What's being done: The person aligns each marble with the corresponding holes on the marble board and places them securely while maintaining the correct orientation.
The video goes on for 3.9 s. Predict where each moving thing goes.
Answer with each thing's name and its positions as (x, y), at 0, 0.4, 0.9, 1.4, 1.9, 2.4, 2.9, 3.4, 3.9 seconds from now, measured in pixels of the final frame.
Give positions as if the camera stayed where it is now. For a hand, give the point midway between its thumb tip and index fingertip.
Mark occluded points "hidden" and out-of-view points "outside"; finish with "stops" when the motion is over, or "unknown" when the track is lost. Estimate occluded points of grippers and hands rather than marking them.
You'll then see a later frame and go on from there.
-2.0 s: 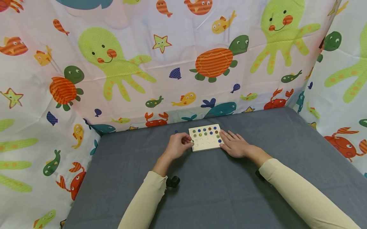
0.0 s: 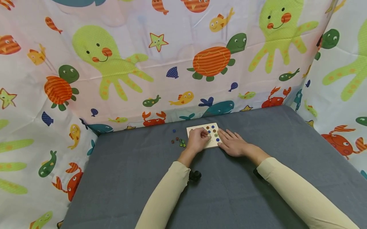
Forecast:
left hand: (210, 135) (211, 135) (211, 135) (211, 135) (212, 135) (209, 134) (203, 137) (198, 138) (193, 140)

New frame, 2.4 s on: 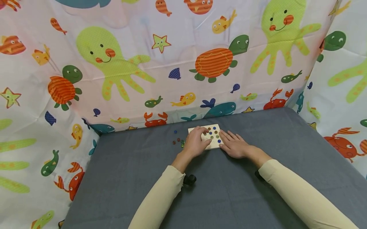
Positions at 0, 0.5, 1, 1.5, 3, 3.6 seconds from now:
left hand: (211, 135) (205, 138) (200, 139) (194, 141) (185, 145) (185, 144)

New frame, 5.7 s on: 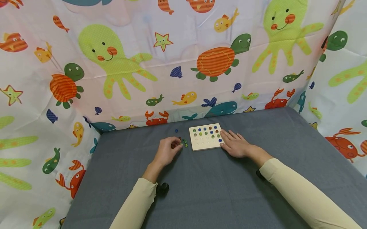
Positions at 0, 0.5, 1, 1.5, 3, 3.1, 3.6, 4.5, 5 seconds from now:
yellow-green glass marble: (181, 144) (185, 144) (189, 143) (195, 142) (208, 140) (209, 140) (212, 140) stops
left hand: (184, 144) (187, 144) (191, 143) (198, 142) (211, 141) (212, 141) (214, 140) stops

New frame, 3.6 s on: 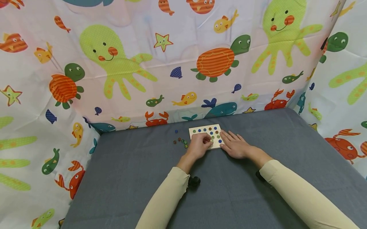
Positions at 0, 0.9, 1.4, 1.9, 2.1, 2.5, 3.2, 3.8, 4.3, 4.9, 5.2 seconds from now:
left hand: (214, 141) (215, 140) (215, 140) (215, 140) (215, 141) (213, 141) (204, 141) (195, 143) (188, 145) stops

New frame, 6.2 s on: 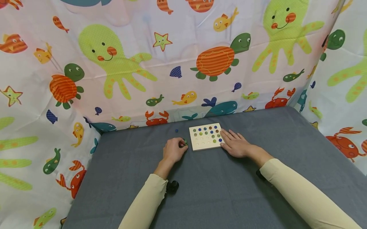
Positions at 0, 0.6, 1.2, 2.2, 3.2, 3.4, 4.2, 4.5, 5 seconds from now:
yellow-green glass marble: (186, 144) (186, 145) (187, 145) (193, 142) (198, 140) (200, 139) (205, 138) (206, 137) (207, 137)
left hand: (188, 145) (188, 146) (189, 145) (195, 142) (201, 140) (201, 139) (206, 138) (208, 137) (209, 136)

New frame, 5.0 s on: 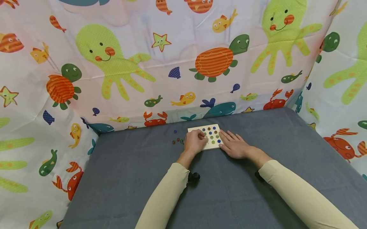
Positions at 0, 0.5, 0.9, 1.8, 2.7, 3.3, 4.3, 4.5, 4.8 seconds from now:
left hand: (207, 137) (207, 137) (208, 137) (206, 137) (197, 139) (186, 142) (175, 142) stops

